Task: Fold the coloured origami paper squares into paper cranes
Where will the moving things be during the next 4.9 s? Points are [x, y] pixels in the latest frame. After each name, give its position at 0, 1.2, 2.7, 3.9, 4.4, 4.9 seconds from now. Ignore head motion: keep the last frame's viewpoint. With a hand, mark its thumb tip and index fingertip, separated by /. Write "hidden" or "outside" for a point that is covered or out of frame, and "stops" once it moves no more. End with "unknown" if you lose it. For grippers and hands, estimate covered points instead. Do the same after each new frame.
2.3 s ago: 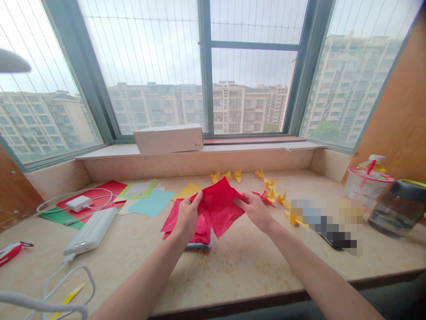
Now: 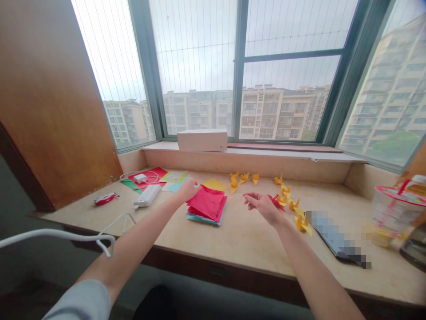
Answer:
creased red origami paper: [207, 201] [213, 205] [201, 194] stops
red paper crane: [276, 202] [271, 198] [239, 203] [244, 195] [239, 200] [239, 201]
yellow paper crane: [284, 199] hidden [240, 210] [251, 202] stops
left hand: [204, 187]/[201, 189] [221, 210]/[224, 200] [236, 198]/[238, 202] [236, 195]/[235, 197] [240, 201]/[241, 201] [238, 200]/[242, 197]
right hand: [244, 197]/[242, 200] [273, 198]/[272, 198] [240, 202]/[237, 200] [249, 189]/[248, 193] [241, 199]/[240, 201] [246, 193]/[246, 192]

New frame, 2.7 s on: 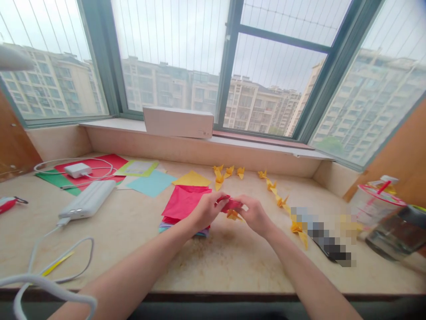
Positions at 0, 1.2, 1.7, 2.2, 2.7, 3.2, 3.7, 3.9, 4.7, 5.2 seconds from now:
red paper crane: [230, 204] [238, 196] [231, 202] [233, 204] [237, 208] [230, 198] [227, 194] [226, 194] [228, 192] [228, 206]
yellow paper crane: [233, 215] [264, 202] stops
left hand: [229, 200]/[230, 204] [231, 198]/[228, 199] [237, 206]/[235, 205] [237, 207]/[239, 201] [238, 212]/[239, 206] [232, 199]/[231, 198] [228, 191]/[220, 198] [227, 190]/[220, 198] [223, 188]/[222, 195] [227, 195]/[228, 197]
right hand: [233, 205]/[229, 202] [247, 190]/[243, 193] [236, 202]/[234, 204] [243, 195]/[241, 193] [245, 192]/[244, 183] [232, 204]/[229, 204] [233, 203]/[230, 204] [234, 202]/[231, 203] [235, 200]/[233, 200] [242, 195]/[241, 197]

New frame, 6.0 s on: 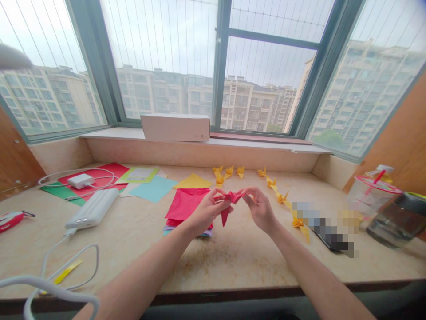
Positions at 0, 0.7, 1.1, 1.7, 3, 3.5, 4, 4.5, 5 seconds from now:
left hand: [230, 200]/[226, 198] [234, 207]/[232, 201] [232, 200]/[227, 197] [230, 197]/[232, 201] [237, 208]/[234, 201] [230, 198]/[223, 189] [229, 197]/[223, 191] [234, 202]/[230, 202] [234, 206]/[232, 206]
right hand: [243, 195]/[242, 195] [237, 201]/[234, 200] [242, 198]/[238, 197] [247, 196]/[243, 196] [240, 200]/[237, 199] [237, 203]/[235, 202] [234, 210]/[233, 209] [236, 203]/[234, 198] [235, 200]/[233, 200]

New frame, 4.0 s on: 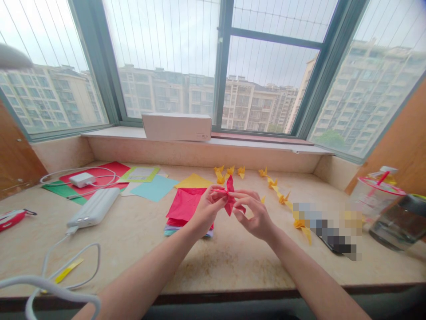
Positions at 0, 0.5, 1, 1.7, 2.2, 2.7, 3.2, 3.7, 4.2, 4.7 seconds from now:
red paper crane: [230, 196] [231, 201] [233, 202] [237, 203] [238, 190] [230, 201] [228, 198] [227, 194] [227, 195] [231, 192]
left hand: [230, 197]/[224, 191] [236, 202]/[232, 202] [235, 206]/[234, 206] [232, 209]/[238, 211] [231, 202]/[233, 198] [235, 202]/[231, 200] [228, 195]/[226, 195] [229, 195]/[230, 197] [229, 196]/[231, 198] [232, 202]/[232, 197]
right hand: [236, 211]/[234, 209] [238, 203]/[235, 198] [237, 200]/[235, 200] [242, 194]/[241, 198] [247, 189]/[244, 188] [238, 207]/[234, 207] [234, 205]/[232, 196] [239, 201]/[233, 198] [238, 202]/[234, 200] [236, 201]/[231, 197]

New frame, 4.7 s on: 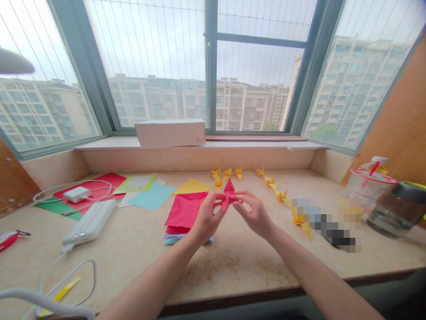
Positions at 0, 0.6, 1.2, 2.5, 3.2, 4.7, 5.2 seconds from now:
red paper crane: [228, 195] [232, 201] [232, 203] [232, 194] [235, 203] [228, 201] [230, 203]
right hand: [234, 204]/[228, 200] [236, 198]/[232, 196] [234, 203]/[231, 200] [238, 196]/[236, 197] [234, 203]/[232, 199] [235, 199]/[235, 187] [238, 197]/[241, 182]

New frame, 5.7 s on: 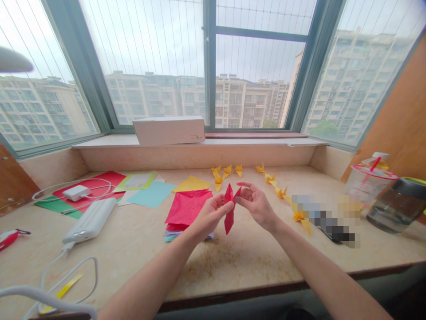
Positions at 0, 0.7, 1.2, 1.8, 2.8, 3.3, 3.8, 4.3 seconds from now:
red paper crane: [229, 208] [232, 206] [230, 201] [227, 197] [227, 201] [228, 199] stops
left hand: [234, 201]/[235, 203] [233, 202]/[232, 199] [227, 197]/[224, 184] [228, 202]/[224, 185] [222, 201]/[226, 195] [225, 199]/[227, 194] [223, 198]/[223, 193] [222, 199]/[223, 200]
right hand: [235, 198]/[237, 185] [230, 205]/[235, 198] [234, 197]/[235, 195] [228, 206]/[227, 200] [228, 205]/[228, 197] [233, 204]/[231, 202] [235, 198]/[231, 196] [236, 198]/[231, 196]

